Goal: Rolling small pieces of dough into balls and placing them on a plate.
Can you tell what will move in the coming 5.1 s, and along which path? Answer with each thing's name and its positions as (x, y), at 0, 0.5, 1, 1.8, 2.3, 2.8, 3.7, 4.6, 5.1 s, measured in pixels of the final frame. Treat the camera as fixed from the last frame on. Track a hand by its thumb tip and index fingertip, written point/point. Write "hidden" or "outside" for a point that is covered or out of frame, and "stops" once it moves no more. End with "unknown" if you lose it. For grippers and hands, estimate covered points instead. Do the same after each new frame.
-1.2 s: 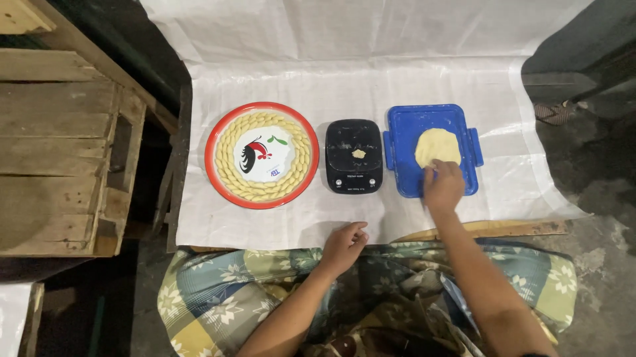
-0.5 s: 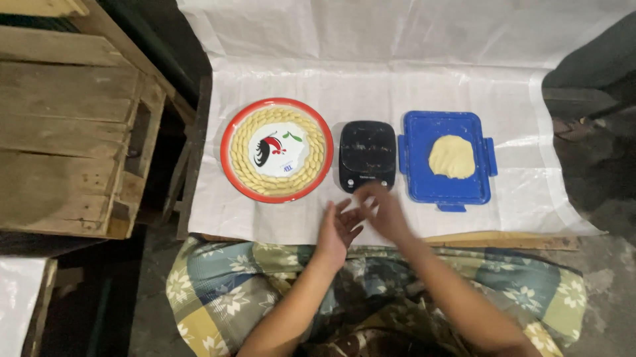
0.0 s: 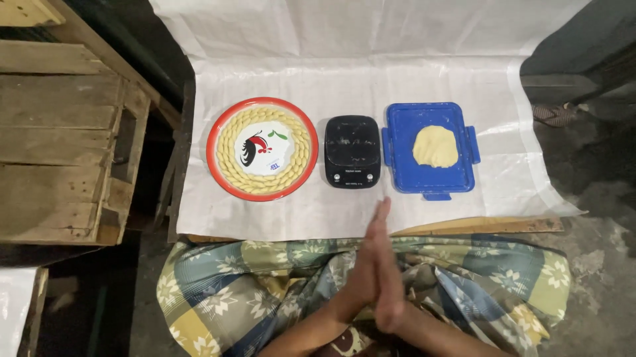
small piece of yellow dough: hidden hidden hidden hidden hidden hidden hidden (273, 140) (282, 128)
left hand: (390, 240)/(378, 227) (380, 304)/(403, 237) (371, 296)/(383, 221) (387, 307)/(399, 237) (368, 291)/(377, 220) (383, 300)/(395, 233) (355, 260)/(373, 226) (290, 143)/(284, 138) (281, 130)/(283, 124)
right hand: (399, 246)/(416, 194) (439, 324)/(438, 224) outside/(392, 267) (433, 283)/(432, 221) (409, 288)/(411, 233) (415, 263)/(417, 218) (388, 239)/(392, 205) (391, 195)/(405, 181) (394, 194)/(404, 182)

